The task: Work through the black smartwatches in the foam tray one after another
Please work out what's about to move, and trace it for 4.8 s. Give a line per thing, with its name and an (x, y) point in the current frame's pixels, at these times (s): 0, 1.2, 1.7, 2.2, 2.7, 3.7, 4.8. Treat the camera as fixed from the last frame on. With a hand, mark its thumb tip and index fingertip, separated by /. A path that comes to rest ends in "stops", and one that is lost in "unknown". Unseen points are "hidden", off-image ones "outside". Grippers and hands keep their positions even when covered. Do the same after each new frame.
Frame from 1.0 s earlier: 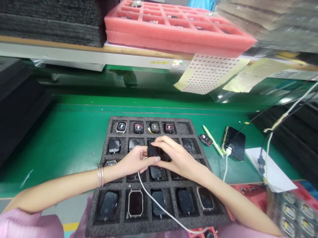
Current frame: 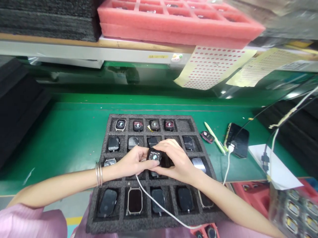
black charging puck with white cable: hidden (154, 155) hidden hidden hidden hidden (158, 163)
black smartwatch: (155, 157) (184, 127) stops
black smartwatch: (189, 143) (188, 145) (158, 159) (156, 155) (156, 161) (156, 161) hidden
left hand: (160, 162)/(151, 164) (163, 168)/(159, 163) (167, 171)/(161, 164) (163, 162)/(156, 163) (163, 167)/(153, 169) (162, 167)/(155, 169) (164, 175)/(163, 168)
right hand: (152, 166)/(154, 149) (189, 155)/(190, 145) (159, 169)/(159, 154) (152, 166)/(153, 149) (151, 178)/(155, 153) (153, 173)/(155, 153) (183, 156)/(182, 142)

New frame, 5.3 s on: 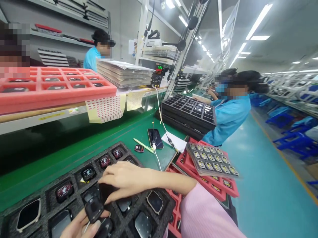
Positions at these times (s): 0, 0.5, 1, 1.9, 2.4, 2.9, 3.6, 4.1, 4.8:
black smartwatch: (105, 189) (92, 209) (88, 202) (84, 199) (84, 203) (85, 205) (109, 169) hidden hidden
black smartwatch: (90, 194) (90, 194) (90, 194) (90, 194) (90, 194) (90, 194) (90, 194) (86, 199) (79, 206)
right hand: (103, 205)/(99, 185) (91, 220)/(85, 201) (93, 215)/(79, 197) (89, 210)/(75, 196) (86, 218)/(75, 199) (88, 220)/(77, 200) (109, 175)/(103, 166) unknown

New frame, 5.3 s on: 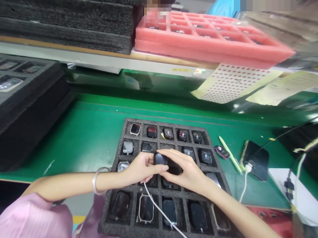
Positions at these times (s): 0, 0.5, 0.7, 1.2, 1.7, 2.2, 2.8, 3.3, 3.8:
black smartwatch: (160, 160) (161, 164) (160, 164) (161, 166) (160, 166) (160, 165) (166, 151) (169, 152) (169, 152)
black smartwatch: (147, 148) (147, 148) (147, 148) (147, 148) (147, 148) (147, 148) (147, 148) (152, 157) (142, 169)
left hand: (167, 167)/(159, 169) (166, 169)/(158, 172) (167, 169)/(158, 173) (167, 170)/(161, 174) (167, 170)/(160, 173) (167, 173)/(160, 174) (155, 188)/(156, 175) (151, 187)/(153, 167) (149, 174)/(148, 172)
right hand: (162, 169)/(157, 153) (161, 171)/(158, 156) (161, 172)/(159, 157) (162, 172)/(159, 157) (161, 173)/(160, 156) (162, 175)/(160, 159) (157, 157)/(154, 144) (152, 165)/(148, 152) (144, 178)/(138, 163)

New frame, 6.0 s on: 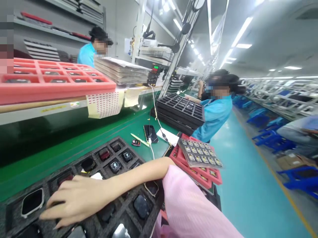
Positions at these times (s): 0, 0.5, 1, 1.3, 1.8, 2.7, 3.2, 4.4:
right hand: (50, 225)/(41, 215) outside outside outside outside outside/(73, 227) outside outside

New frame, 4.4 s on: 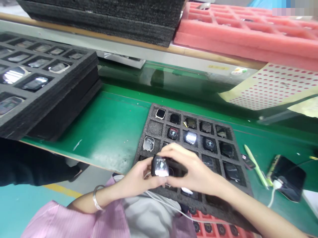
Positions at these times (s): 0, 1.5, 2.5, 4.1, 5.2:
black smartwatch: (160, 166) (155, 132) stops
silver-framed smartwatch: (149, 143) (160, 159) (159, 165) (149, 150) (149, 150)
black smartwatch: hidden hidden hidden (177, 159) (172, 173)
left hand: (166, 179)/(165, 168) (168, 165)/(164, 162) (165, 171)/(164, 165) (179, 176)/(172, 167) (183, 179)/(174, 177)
right hand: (163, 169)/(159, 153) (163, 167)/(155, 154) (160, 176)/(156, 159) (176, 166)/(178, 153) (175, 181)/(169, 166)

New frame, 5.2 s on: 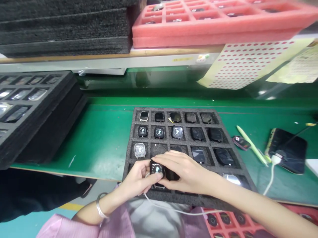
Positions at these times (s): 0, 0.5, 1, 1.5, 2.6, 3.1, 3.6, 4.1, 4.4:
black smartwatch: (157, 169) (156, 169) (156, 169) (161, 150) stops
black smartwatch: (177, 149) hidden hidden hidden (177, 168) (165, 168) (165, 171) stops
left hand: (165, 172)/(162, 172) (164, 173)/(160, 172) (162, 172)/(160, 172) (157, 162)/(160, 160) (180, 188)/(176, 170) (172, 172)/(168, 174) (170, 174)/(170, 171) stops
right hand: (160, 176)/(152, 162) (156, 180)/(151, 161) (156, 178)/(150, 159) (161, 154)/(157, 145) (179, 176)/(171, 158) (167, 177)/(161, 161) (167, 178)/(161, 164) stops

